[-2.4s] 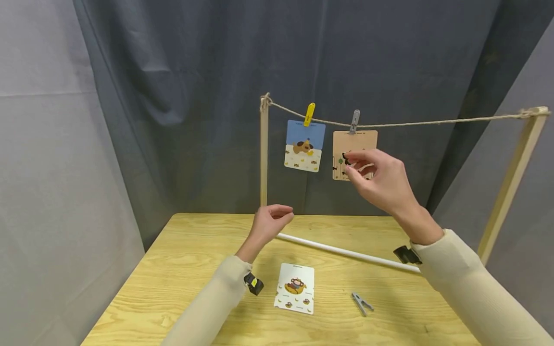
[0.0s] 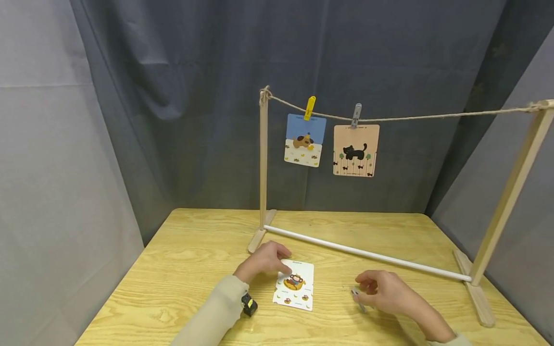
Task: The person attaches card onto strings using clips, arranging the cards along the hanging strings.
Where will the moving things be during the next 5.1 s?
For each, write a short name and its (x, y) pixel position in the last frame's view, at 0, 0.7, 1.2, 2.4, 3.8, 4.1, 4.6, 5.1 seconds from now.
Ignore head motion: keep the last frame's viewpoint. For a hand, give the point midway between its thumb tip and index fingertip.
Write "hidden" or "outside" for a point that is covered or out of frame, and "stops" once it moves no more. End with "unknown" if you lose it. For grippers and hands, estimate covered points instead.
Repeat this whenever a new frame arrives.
white monkey card: (294, 284) (294, 284) (294, 284) (295, 287) (296, 280) (298, 277) (303, 271) (308, 266)
gray clothespin: (357, 299) (361, 298) (362, 298) (360, 297) (360, 285) (359, 281) (363, 267) (368, 256)
left hand: (299, 262) (299, 265) (299, 266) (299, 267) (303, 255) (306, 252) (309, 247) (310, 247)
right hand: (360, 287) (366, 300) (367, 302) (370, 300) (369, 288) (367, 281) (370, 266) (376, 253)

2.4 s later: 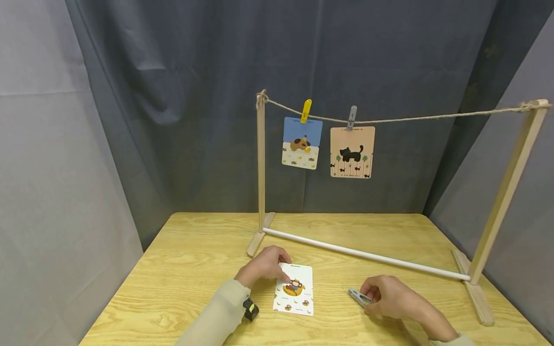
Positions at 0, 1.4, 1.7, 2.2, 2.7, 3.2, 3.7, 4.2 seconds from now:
white monkey card: (294, 289) (295, 282) (297, 279) (302, 273) (306, 268) (312, 265) (325, 254) (340, 246)
gray clothespin: (359, 298) (359, 286) (357, 282) (361, 268) (366, 256) (373, 246) (386, 224) (409, 199)
left hand: (298, 270) (302, 257) (304, 254) (308, 249) (309, 249) (315, 249) (327, 237) (341, 231)
right hand: (369, 301) (368, 288) (366, 282) (369, 267) (374, 254) (384, 245) (397, 225) (418, 198)

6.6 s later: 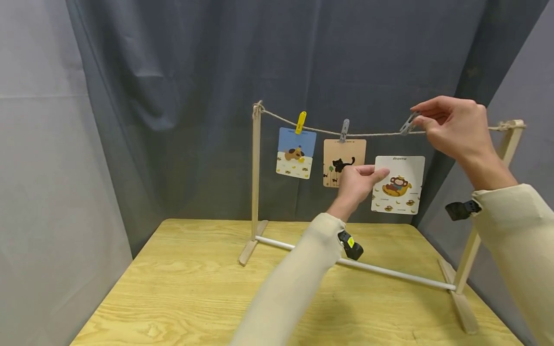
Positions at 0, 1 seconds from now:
left hand: (390, 171) (393, 158)

